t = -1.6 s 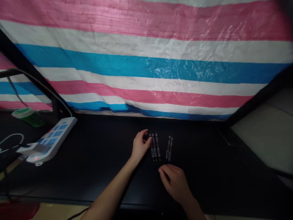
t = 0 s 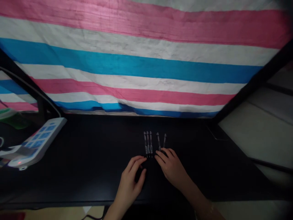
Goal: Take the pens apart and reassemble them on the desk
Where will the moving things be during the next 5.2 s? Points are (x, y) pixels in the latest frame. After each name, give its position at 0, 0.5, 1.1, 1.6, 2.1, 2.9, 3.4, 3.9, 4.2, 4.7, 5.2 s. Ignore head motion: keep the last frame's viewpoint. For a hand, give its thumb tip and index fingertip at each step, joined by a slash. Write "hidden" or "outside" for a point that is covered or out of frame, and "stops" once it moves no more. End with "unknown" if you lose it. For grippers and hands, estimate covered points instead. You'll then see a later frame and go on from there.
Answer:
clear gel pen: (159, 145) (161, 146) (169, 169) (154, 166) (154, 169) (153, 168) (151, 169) (151, 168) (151, 168) (150, 166) (149, 165)
left hand: (143, 170)/(148, 160) (142, 167)/(145, 159) (145, 173)/(146, 158) (142, 167)/(144, 165) (144, 168)/(145, 166) (141, 166)/(142, 165) (138, 165)/(141, 164) (138, 165)/(140, 164) (138, 164)/(140, 163) (137, 164)/(139, 163) (134, 162)/(136, 162)
right hand: (161, 160)/(155, 157) (159, 161)/(154, 164) (186, 162)/(186, 163) (172, 163)/(167, 163) (167, 164)/(168, 177) (166, 168)/(163, 172) (167, 169)/(168, 178) (170, 166)/(169, 179) (168, 167)/(167, 177) (169, 168)/(168, 166) (181, 165)/(179, 164)

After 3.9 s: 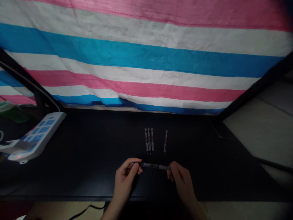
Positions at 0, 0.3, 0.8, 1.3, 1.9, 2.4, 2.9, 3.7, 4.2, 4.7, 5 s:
clear gel pen: (152, 166) (152, 166) (151, 164) (150, 162) (150, 162) (151, 165) (151, 165) (151, 165) (150, 167) (145, 145) (145, 145)
left hand: (138, 163)/(141, 161) (138, 162)/(141, 161) (138, 162)/(140, 161) (135, 160)/(137, 159) (135, 160)/(137, 159) (138, 162)/(141, 160) (138, 161)/(140, 161) (137, 162)/(140, 161) (137, 162)/(139, 161) (140, 131)/(133, 120) (145, 130)/(142, 126)
right hand: (172, 165)/(171, 178) (170, 166)/(168, 175) (171, 167)/(169, 165) (183, 164)/(181, 163) (183, 165)/(181, 164) (168, 167)/(164, 168) (169, 167)/(167, 173) (168, 167)/(163, 170) (167, 167)/(165, 178) (158, 163)/(154, 167) (159, 161)/(155, 166)

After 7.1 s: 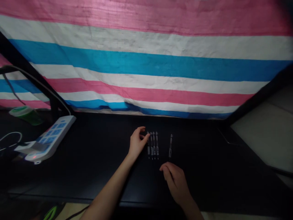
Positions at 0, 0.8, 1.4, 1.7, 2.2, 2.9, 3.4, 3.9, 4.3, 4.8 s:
clear gel pen: (170, 147) (175, 153) (183, 174) (167, 177) (157, 172) (158, 173) (156, 173) (157, 172) (155, 172) (155, 171)
left hand: (148, 134)/(146, 129) (145, 161)/(144, 155) (145, 165)/(145, 158) (153, 187)/(152, 166) (146, 170)/(146, 171) (148, 169)/(147, 171) (146, 169)/(147, 169) (145, 169)/(147, 167) (142, 169)/(144, 166) (142, 168)/(143, 166)
right hand: (164, 167)/(160, 173) (178, 168)/(167, 167) (191, 180)/(194, 182) (183, 171)/(184, 179) (170, 172)/(165, 173) (173, 174)/(167, 173) (167, 176)/(161, 181) (167, 176)/(164, 170) (172, 171)/(169, 179) (172, 173)/(170, 176)

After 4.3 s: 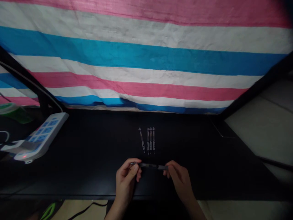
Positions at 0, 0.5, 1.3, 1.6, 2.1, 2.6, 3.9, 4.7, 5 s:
clear gel pen: (151, 166) (151, 165) (150, 164) (149, 162) (149, 162) (151, 164) (150, 164) (151, 167) (143, 160)
left hand: (138, 164)/(140, 161) (138, 163)/(139, 161) (138, 162)/(138, 160) (136, 161)/(137, 159) (137, 161)/(138, 158) (139, 163)/(141, 160) (137, 162)/(139, 159) (137, 166)/(138, 163) (136, 156)/(132, 147)
right hand: (167, 165)/(165, 172) (167, 167)/(165, 170) (173, 167)/(174, 166) (181, 165)/(182, 166) (181, 166)/(181, 166) (168, 166)/(165, 166) (164, 169)/(162, 164) (166, 165)/(172, 185) (155, 166)/(153, 178)

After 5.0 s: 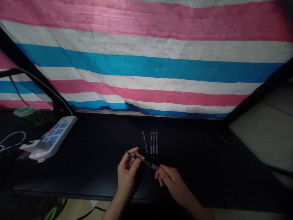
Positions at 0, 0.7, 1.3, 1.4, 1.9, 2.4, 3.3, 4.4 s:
clear gel pen: (146, 163) (141, 140) (141, 140) (141, 141) (141, 141) (142, 144) (141, 146) (146, 146)
left hand: (140, 158)/(136, 149) (141, 128)/(137, 124) (140, 127)/(136, 124) (140, 127)/(136, 124) (141, 128)/(138, 125) (142, 133)/(140, 129) (141, 163)/(152, 138) (148, 162)/(156, 137)
right hand: (158, 168)/(156, 181) (162, 138)/(161, 145) (161, 139)/(161, 146) (162, 140)/(162, 146) (161, 139)/(163, 146) (162, 139)/(163, 145) (167, 134)/(165, 139) (174, 130)/(171, 135)

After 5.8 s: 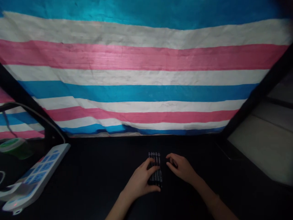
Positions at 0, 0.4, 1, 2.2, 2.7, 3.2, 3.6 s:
clear gel pen: (156, 171) (160, 167) (160, 166) (164, 163) (164, 162) stops
clear gel pen: (158, 171) (163, 168) (163, 167) (166, 163) (166, 162) stops
clear gel pen: (160, 171) (166, 168) (166, 167) (169, 163) (169, 162) (167, 160) (167, 160)
clear gel pen: (153, 172) (158, 167) (158, 166) (161, 163) (162, 162) (157, 163) (159, 165)
clear gel pen: (151, 172) (156, 166) (155, 165) (159, 163) (159, 162) hidden hidden
left hand: (161, 194)/(161, 168) (168, 187)/(164, 168) (161, 183)/(162, 167) (163, 179)/(165, 169) (158, 170)/(164, 166) (153, 170)/(161, 169) (161, 179)/(167, 177)
right hand: (169, 163)/(167, 160) (166, 194)/(160, 161) (167, 190)/(161, 163) (168, 182)/(163, 161) (171, 167)/(168, 157) (167, 172)/(174, 180) (158, 177)/(156, 188)

